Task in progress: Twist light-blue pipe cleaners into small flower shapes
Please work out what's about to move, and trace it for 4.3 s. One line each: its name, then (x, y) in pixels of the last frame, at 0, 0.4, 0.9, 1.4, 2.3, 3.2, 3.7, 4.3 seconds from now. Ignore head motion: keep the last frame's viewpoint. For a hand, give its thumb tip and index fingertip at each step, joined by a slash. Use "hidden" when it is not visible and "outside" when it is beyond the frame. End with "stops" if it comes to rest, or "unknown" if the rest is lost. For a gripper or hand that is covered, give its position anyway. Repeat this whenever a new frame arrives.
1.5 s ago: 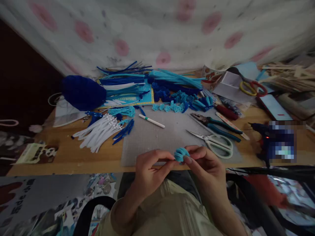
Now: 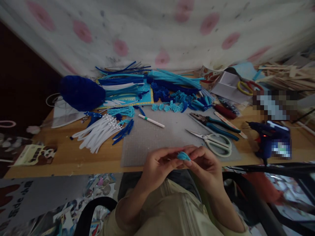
light-blue pipe cleaner flower: (183, 156) (184, 156) (181, 156) (171, 147) (181, 174) (171, 164) (174, 153) (181, 169)
left hand: (184, 159)/(184, 148) (178, 160)/(183, 153) (184, 161)/(178, 159) (168, 144)/(167, 146) (177, 172)/(179, 172) (171, 166)/(167, 164) (174, 153)/(171, 152) (180, 174)/(178, 171)
right hand: (187, 159)/(191, 160) (185, 159)/(189, 161) (182, 160)/(187, 161) (182, 161)/(184, 164) (185, 157)/(191, 163) (194, 149)/(191, 153) (180, 171)/(175, 168) (182, 177)/(196, 172)

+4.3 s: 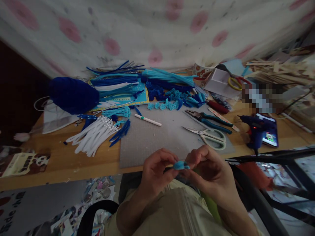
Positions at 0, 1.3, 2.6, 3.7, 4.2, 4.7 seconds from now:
light-blue pipe cleaner flower: (180, 165) (178, 159) (181, 165) (175, 156) (179, 154) (177, 152)
left hand: (180, 169)/(178, 167) (172, 163)/(175, 161) (177, 164)/(177, 165) (171, 159)/(167, 152) (171, 159)/(171, 158) (170, 158)/(173, 148)
right hand: (182, 173)/(194, 166) (184, 169)/(190, 169) (178, 169)/(180, 163) (181, 156)/(181, 158) (184, 157)/(187, 158) (182, 161)/(185, 160)

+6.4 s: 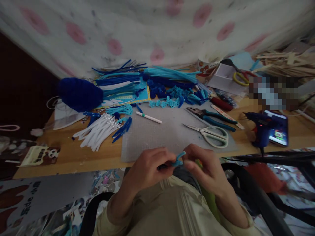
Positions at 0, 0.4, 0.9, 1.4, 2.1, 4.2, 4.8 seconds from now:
light-blue pipe cleaner flower: (178, 160) (177, 159) (175, 155) (177, 157) (172, 155) (186, 157) (179, 156)
left hand: (172, 163)/(175, 166) (178, 162)/(177, 161) (172, 157)/(173, 158) (172, 155)/(173, 156) (169, 151)/(167, 156) unknown
right hand: (181, 159)/(187, 167) (181, 155)/(186, 173) (182, 151)/(186, 172) (186, 143)/(185, 153) (181, 150)/(185, 166) (188, 148)/(187, 158) (181, 148)/(179, 161)

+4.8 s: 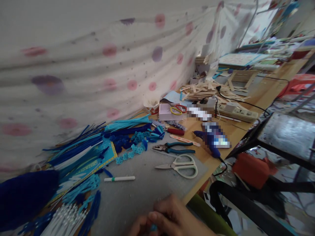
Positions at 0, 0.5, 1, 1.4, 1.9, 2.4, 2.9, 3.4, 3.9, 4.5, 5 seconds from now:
light-blue pipe cleaner flower: (154, 227) (146, 210) (137, 211) (128, 218) (126, 228) outside (126, 235) outside outside outside outside
right hand: (150, 218)/(160, 232) (143, 206)/(158, 220) (132, 198)/(146, 222) (128, 225)/outside (130, 233)/outside outside outside outside (138, 235)/outside outside outside

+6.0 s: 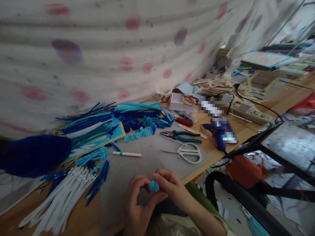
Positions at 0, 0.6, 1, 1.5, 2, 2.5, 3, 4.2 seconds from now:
light-blue pipe cleaner flower: (154, 187) (153, 197) (149, 195) (143, 188) (137, 191) (129, 202) (136, 192) (138, 206)
left hand: (157, 190)/(151, 188) (158, 195)/(152, 195) (146, 191)/(148, 195) (143, 189)/(145, 191) (138, 193)/(137, 193) (127, 201)/(128, 202) (136, 196)/(136, 192) (149, 195)/(139, 212)
right hand: (153, 174)/(159, 188) (150, 182)/(157, 195) (147, 186)/(158, 199) (143, 181)/(155, 195) (139, 188)/(145, 202) (131, 212)/(148, 224) (133, 187)/(145, 203) (143, 203)/(148, 208)

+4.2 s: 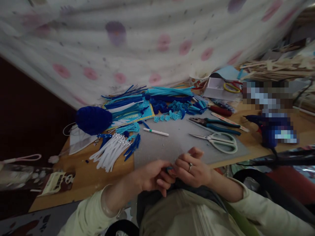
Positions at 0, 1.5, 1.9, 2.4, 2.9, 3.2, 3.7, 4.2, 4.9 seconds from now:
light-blue pipe cleaner flower: (170, 169) (176, 157) (176, 152) (174, 153) (172, 154) (173, 152) (171, 153) (175, 155) (176, 150)
left hand: (181, 163)/(170, 173) (170, 158)/(175, 157) (171, 157)/(175, 156) (170, 155)/(171, 162) (171, 155)/(170, 167) (169, 154)/(171, 166) (170, 157)/(169, 150) (174, 153)/(175, 157) (177, 153)/(177, 152)
right hand: (174, 167)/(178, 174) (176, 148)/(181, 161) (178, 160)/(176, 155) (178, 160)/(175, 158) (175, 156)/(175, 161) (177, 154)/(177, 154) (176, 154)/(176, 156) (182, 159)/(174, 162) (178, 153)/(180, 160)

